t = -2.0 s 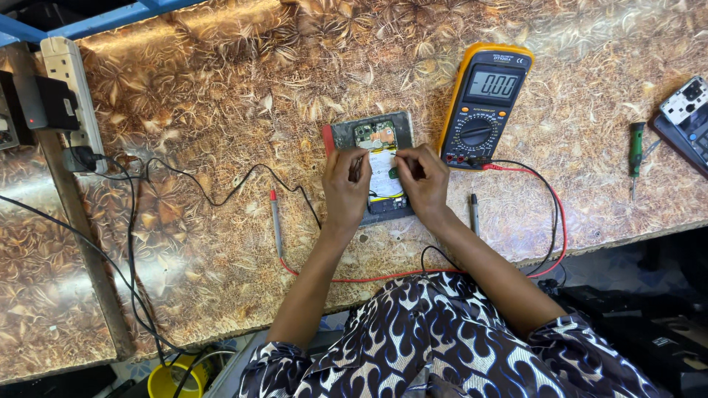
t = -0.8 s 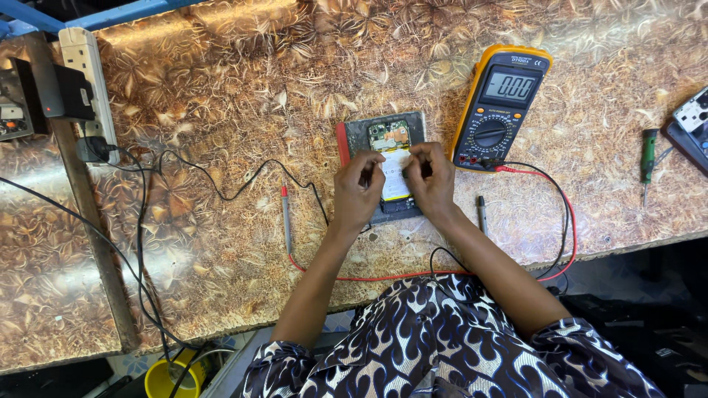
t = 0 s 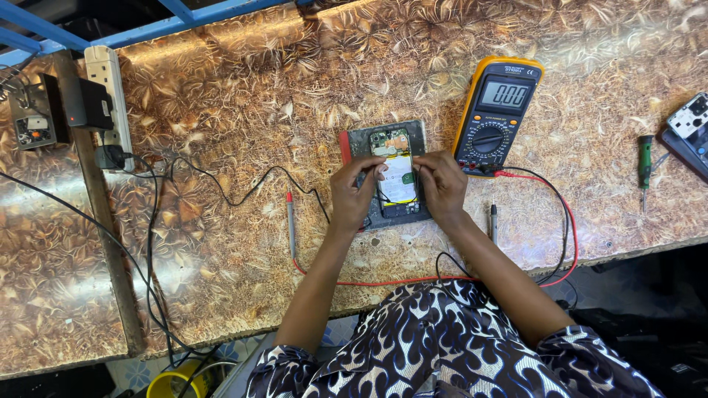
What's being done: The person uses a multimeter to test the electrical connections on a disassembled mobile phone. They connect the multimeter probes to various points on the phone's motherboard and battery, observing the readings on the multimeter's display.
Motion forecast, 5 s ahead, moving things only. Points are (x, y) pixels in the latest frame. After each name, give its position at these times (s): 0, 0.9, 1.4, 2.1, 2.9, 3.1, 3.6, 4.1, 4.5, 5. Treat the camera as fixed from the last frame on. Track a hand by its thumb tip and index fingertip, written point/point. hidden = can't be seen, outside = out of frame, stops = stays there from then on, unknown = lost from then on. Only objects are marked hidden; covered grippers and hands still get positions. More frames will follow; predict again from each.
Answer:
thin red wire lead: (413, 158) (404, 156) (400, 157) (400, 156) (400, 157) (401, 157) (401, 156) (400, 155) (392, 156) (391, 159)
right hand: (421, 163)/(415, 159) (407, 159)/(404, 157) (403, 160)/(400, 160) (405, 158)/(400, 158) (405, 158)/(400, 159) (405, 160)/(400, 159) (404, 159)/(400, 158) (403, 159)/(398, 158) (395, 160)/(394, 162) (393, 162)/(393, 162)

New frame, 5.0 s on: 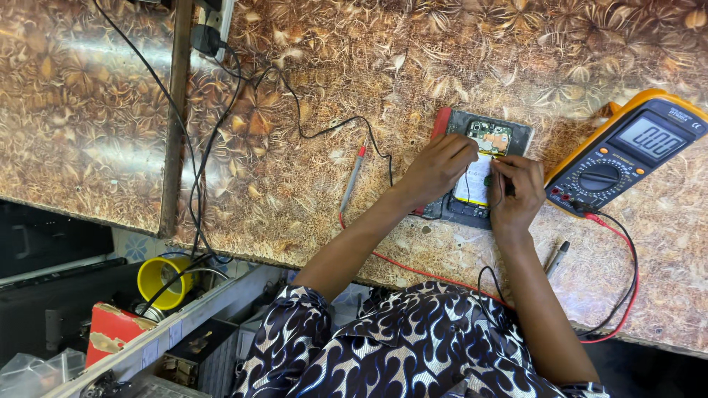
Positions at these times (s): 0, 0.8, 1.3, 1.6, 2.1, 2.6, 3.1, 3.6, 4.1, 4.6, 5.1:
thin black wire lead: (467, 186) (468, 186) (468, 186) (468, 185) (460, 183) (469, 184) (479, 185) (484, 190) (483, 186) (476, 183) (470, 184)
thin red wire lead: (493, 159) (495, 160) (495, 160) (495, 160) (500, 161) (510, 162) (534, 169) (519, 166) (526, 166) (513, 159) (511, 160)
left hand: (468, 158)/(475, 158) (466, 158)/(481, 155) (466, 156)/(481, 155) (465, 157)/(481, 155) (470, 157)/(476, 161) (473, 158)/(477, 162) (487, 163)/(487, 170) (500, 168)/(492, 167) (495, 163)/(489, 170) (482, 156)/(483, 163) (475, 155)/(479, 161)
right hand: (494, 162)/(494, 163) (497, 162)/(496, 163) (497, 162)/(496, 163) (498, 162)/(496, 164) (501, 167)/(501, 166) (510, 169)/(505, 166) (535, 183)/(523, 171) (510, 176)/(516, 171) (525, 177)/(518, 169) (513, 170)/(511, 164) (513, 168)/(509, 163)

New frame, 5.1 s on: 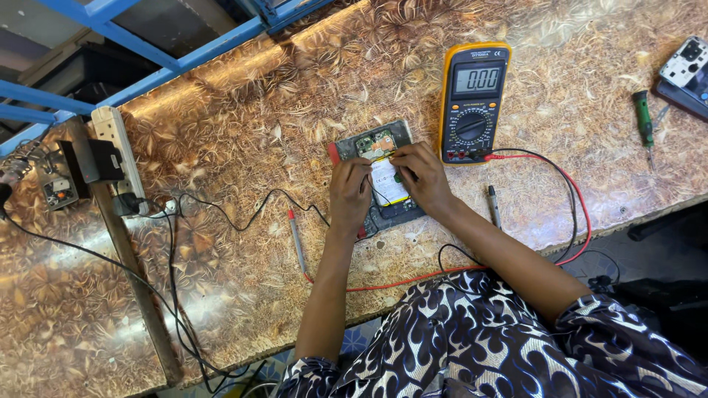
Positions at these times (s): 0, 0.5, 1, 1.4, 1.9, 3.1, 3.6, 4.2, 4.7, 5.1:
right hand: (397, 163)/(391, 162) (394, 162)/(388, 162) (385, 166)/(383, 167) stops

